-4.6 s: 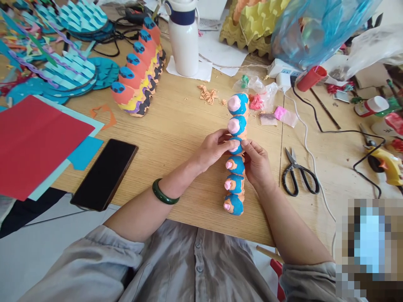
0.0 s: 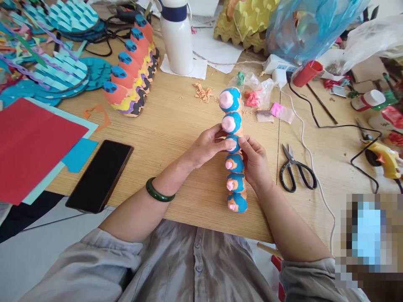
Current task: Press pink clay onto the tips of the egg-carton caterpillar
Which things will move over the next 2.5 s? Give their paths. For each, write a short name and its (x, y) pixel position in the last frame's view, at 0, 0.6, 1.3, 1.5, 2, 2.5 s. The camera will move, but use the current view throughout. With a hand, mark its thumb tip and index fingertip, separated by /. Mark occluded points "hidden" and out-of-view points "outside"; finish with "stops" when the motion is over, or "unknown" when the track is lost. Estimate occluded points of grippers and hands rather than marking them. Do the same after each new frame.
right hand: (238, 135)/(238, 147) (242, 132)/(240, 145) (238, 134)/(239, 146) (238, 134)/(238, 145) (246, 129)/(239, 140) (246, 130)/(239, 140)

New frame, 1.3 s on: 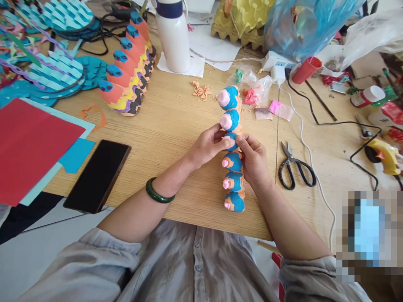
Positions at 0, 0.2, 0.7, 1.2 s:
right hand: (236, 131)/(237, 144) (236, 132)/(236, 143) (244, 127)/(236, 138) (243, 127)/(237, 138)

